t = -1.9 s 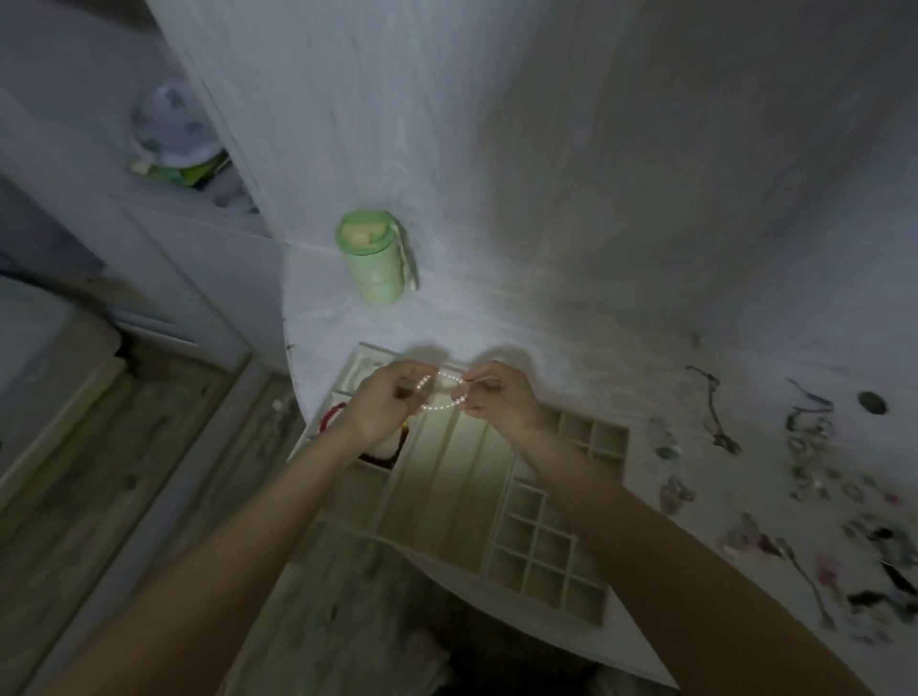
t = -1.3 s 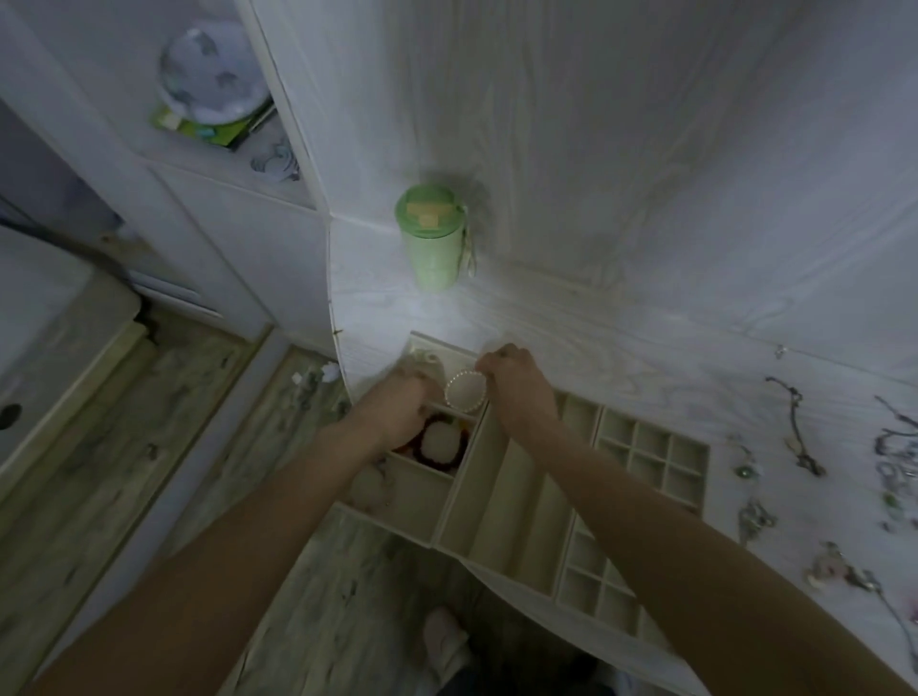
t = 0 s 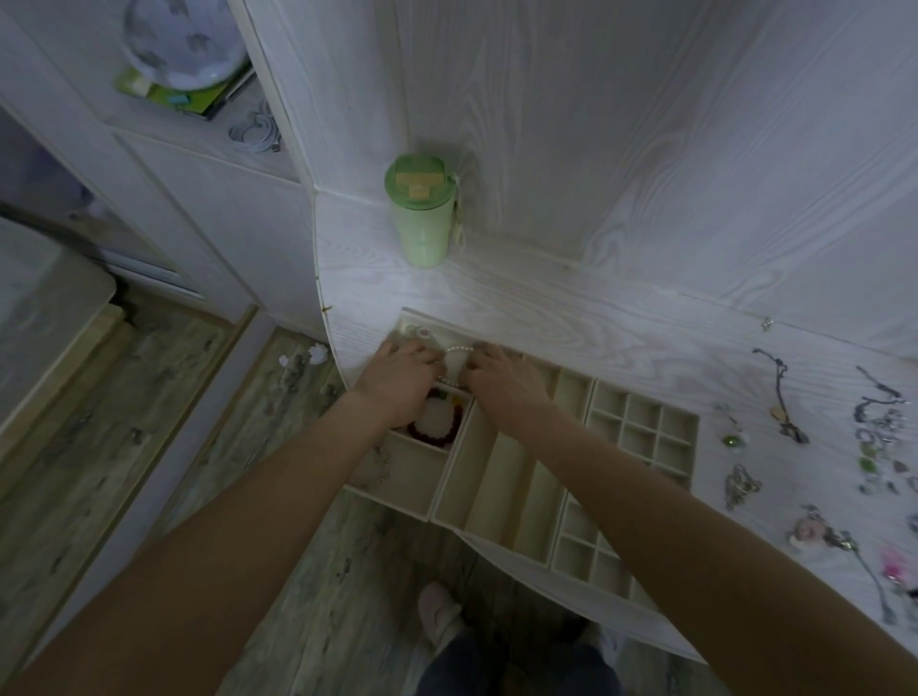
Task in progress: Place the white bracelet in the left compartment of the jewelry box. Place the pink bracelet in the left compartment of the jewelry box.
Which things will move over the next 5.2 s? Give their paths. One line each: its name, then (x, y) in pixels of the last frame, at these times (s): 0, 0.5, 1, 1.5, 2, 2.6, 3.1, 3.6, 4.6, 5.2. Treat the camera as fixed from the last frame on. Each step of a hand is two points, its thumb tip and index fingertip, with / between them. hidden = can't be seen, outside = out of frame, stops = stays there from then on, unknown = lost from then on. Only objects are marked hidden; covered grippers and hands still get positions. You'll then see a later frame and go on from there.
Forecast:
pale pink and silver bracelet: hidden hidden hidden outside outside outside (686, 434) (440, 453) (407, 478) (412, 479)
left hand: (420, 385)/(449, 357) (437, 383)/(466, 350) (702, 407)/(707, 383) outside outside outside (654, 423)/(653, 407) (392, 435)/(405, 444) (360, 485)/(394, 469) (377, 513)/(420, 481)
right hand: (478, 384)/(461, 373) (513, 376)/(479, 351) (761, 443)/(737, 421) outside outside outside (712, 416)/(694, 412) (459, 464)/(449, 448) (427, 456)/(408, 452) (443, 488)/(422, 461)

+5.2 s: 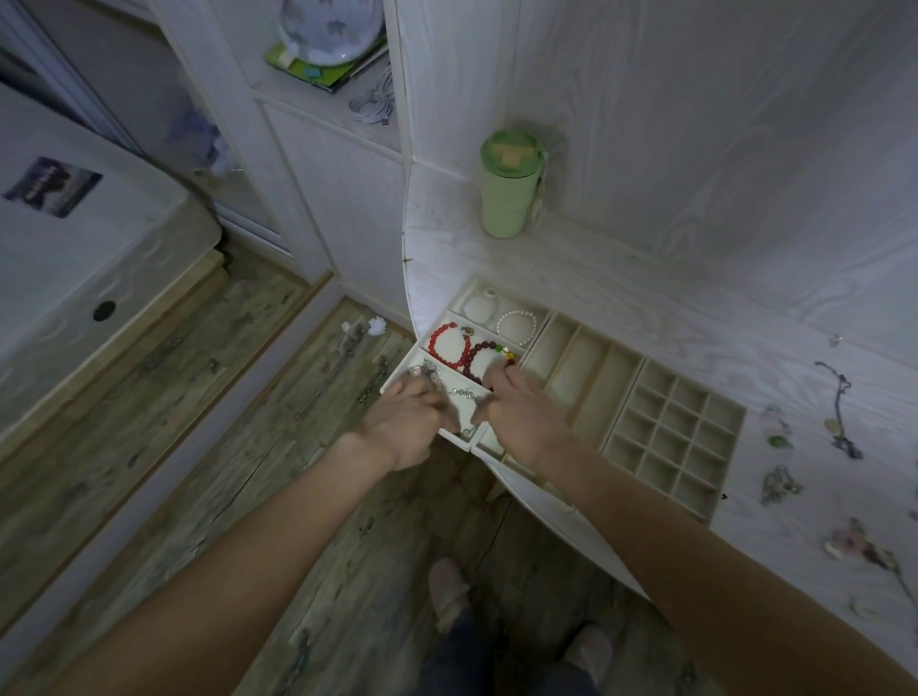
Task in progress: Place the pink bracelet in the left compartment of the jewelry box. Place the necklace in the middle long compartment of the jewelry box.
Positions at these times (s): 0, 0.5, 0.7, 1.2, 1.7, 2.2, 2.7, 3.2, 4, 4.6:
chain necklace with dark pendant: (839, 409) (839, 409) (839, 409) (839, 409) (839, 409) (839, 409) (839, 409) (841, 415) outside (892, 346)
left hand: (428, 429)/(469, 413) (425, 428)/(469, 415) (423, 427)/(470, 416) (427, 428)/(467, 407) (435, 418)/(466, 395) (471, 374)/(481, 365) (754, 373)/(752, 364) (846, 440)/(866, 433) outside (870, 298)/(878, 315)
right hand: (489, 420)/(474, 396) (486, 405)/(468, 390) (495, 401)/(465, 376) (490, 412)/(468, 394) (500, 418)/(475, 396) (540, 393)/(512, 366) (823, 428)/(817, 402) (853, 437)/(862, 447) outside outside

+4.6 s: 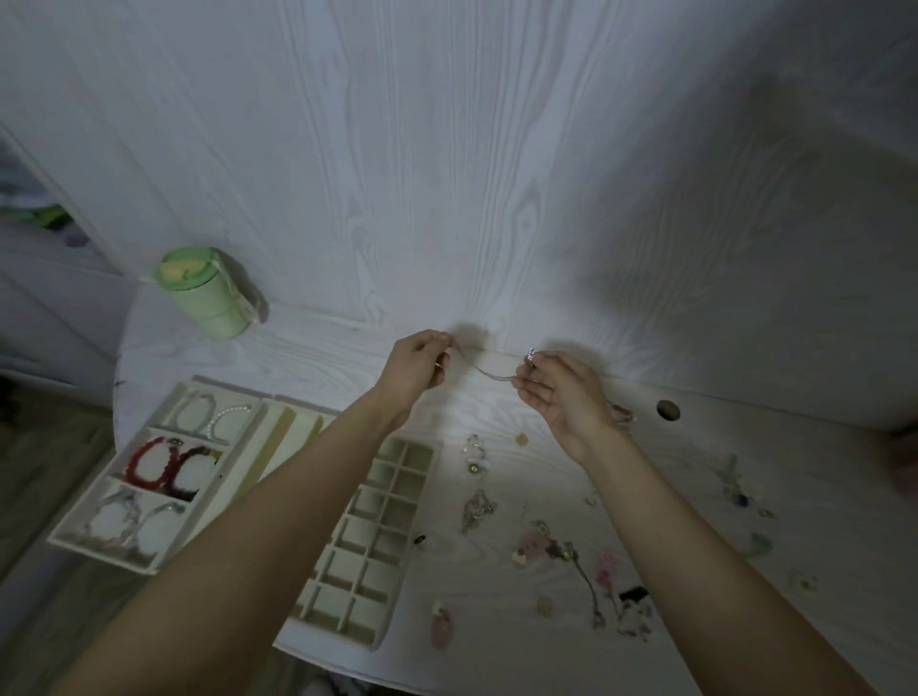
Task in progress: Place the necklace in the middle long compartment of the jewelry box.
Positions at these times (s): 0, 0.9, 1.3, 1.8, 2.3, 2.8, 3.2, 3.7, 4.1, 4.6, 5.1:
chain necklace with dark pendant: (485, 372) (185, 471) (153, 501) (160, 515) (168, 514) (167, 519) (159, 523) (190, 504) (196, 497) (203, 496) (212, 493)
left hand: (441, 340)/(460, 350) (146, 396)/(150, 417) (108, 432)/(118, 452) (125, 448)/(127, 471) (143, 450)/(146, 470) (138, 456)/(143, 474) (153, 461)/(173, 467) (204, 438)/(222, 439) (218, 422)/(219, 421) (218, 424)/(233, 406) (200, 423)/(224, 423)
right hand: (530, 356)/(526, 359) (236, 480)/(231, 480) (179, 525)/(185, 532) (198, 534)/(209, 530) (192, 527)/(204, 526) (187, 540)/(200, 540) (190, 501)/(192, 487) (224, 461)/(217, 448) (229, 449)/(210, 443) (234, 418)/(229, 421) (248, 424)/(232, 426)

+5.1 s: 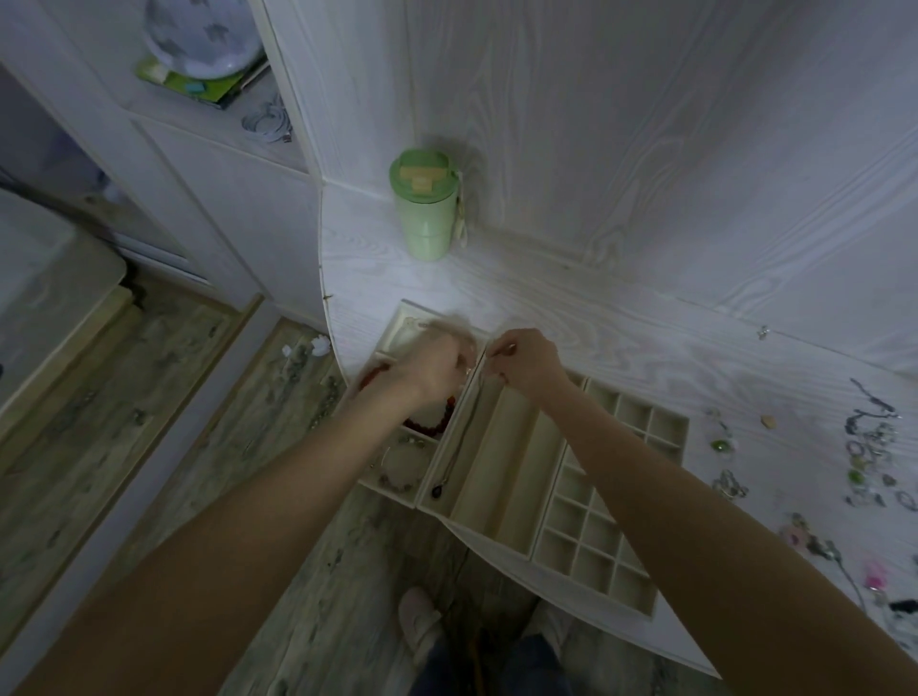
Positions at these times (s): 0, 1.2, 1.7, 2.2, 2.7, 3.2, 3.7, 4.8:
left hand: (458, 360)/(472, 361) (468, 386)/(468, 408) (460, 376)/(495, 371) (454, 379)/(489, 367) (453, 380)/(484, 363) (459, 396)/(442, 423) (467, 389)/(477, 392) (443, 484)/(469, 386)
right hand: (497, 366)/(485, 367) (507, 345)/(501, 346) (498, 361)/(494, 365) (499, 370)/(488, 371) (493, 375)/(480, 373) (504, 368)/(486, 368) (513, 374)/(498, 367) (482, 425)/(466, 403)

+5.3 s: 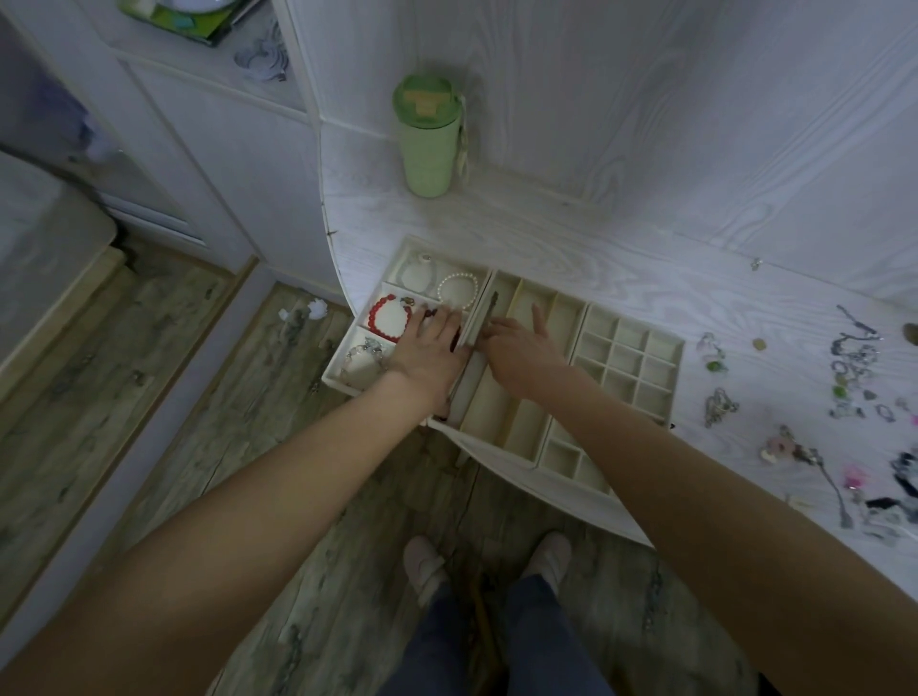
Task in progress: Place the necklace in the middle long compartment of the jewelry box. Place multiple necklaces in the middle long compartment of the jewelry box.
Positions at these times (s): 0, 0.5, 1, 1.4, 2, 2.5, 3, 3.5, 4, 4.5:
thin silver necklace: (719, 406) (719, 406) (719, 406) (723, 406) (763, 399) (786, 377) (797, 355) (826, 324) (860, 331) (834, 352)
left hand: (449, 402)/(472, 328) (499, 332)/(512, 310) (703, 361)/(709, 356) (722, 397)/(710, 384) (743, 376)/(756, 379) (780, 365)/(784, 363) (785, 312)/(797, 328) (812, 294)/(831, 312) (839, 303)/(860, 318) (863, 267)/(876, 284)
right hand: (491, 351)/(472, 333) (571, 342)/(547, 328) (741, 399)/(735, 383) (747, 401)/(740, 410) (772, 400)/(778, 395) (800, 367)/(804, 373) (826, 359)/(829, 359) (820, 352)/(829, 359) (898, 310)/(883, 307) (818, 319)/(814, 318)

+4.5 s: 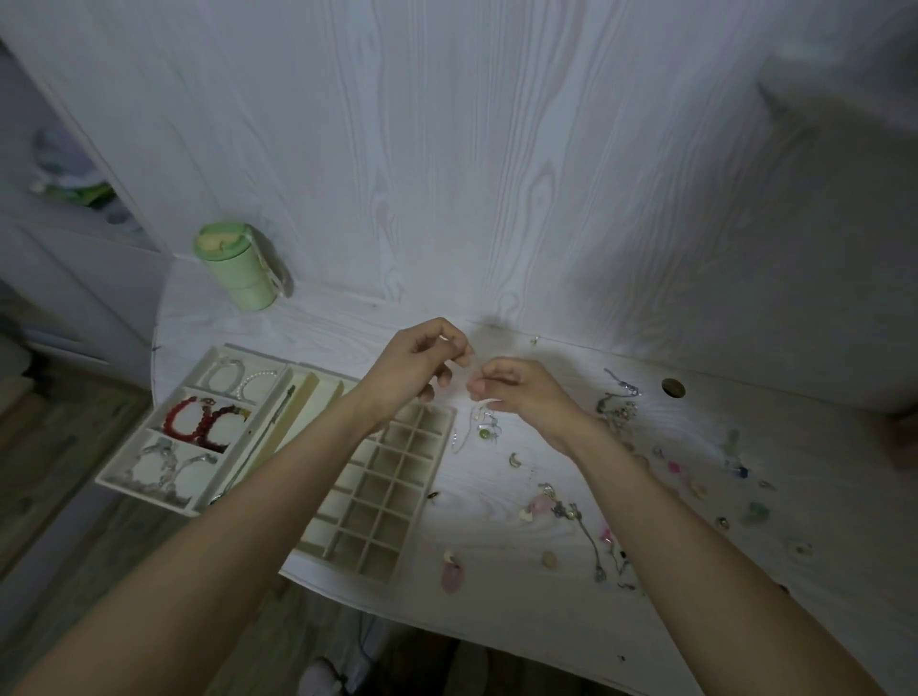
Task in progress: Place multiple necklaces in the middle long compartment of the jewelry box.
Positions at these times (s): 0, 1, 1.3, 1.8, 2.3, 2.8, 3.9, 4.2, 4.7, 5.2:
thin silver necklace: (470, 410) (314, 386) (260, 414) (236, 405) (259, 426) (263, 427) (260, 441) (255, 451) (246, 457) (241, 465)
left hand: (459, 341)/(468, 353) (313, 400)/(325, 377) (239, 391)/(238, 397) (196, 414)/(189, 432) (221, 456)/(220, 455) (237, 474)/(237, 467) (241, 469)/(236, 485) (242, 461)/(231, 480) (225, 484)/(227, 494) (208, 511)/(207, 518)
right hand: (471, 384)/(468, 383) (304, 353)/(302, 355) (274, 360)/(271, 358) (282, 380)/(279, 377) (286, 381)/(289, 385) (291, 377)/(290, 389) (273, 402)/(285, 396) (273, 425)/(275, 430) (262, 421)/(275, 420) (264, 422)/(276, 419)

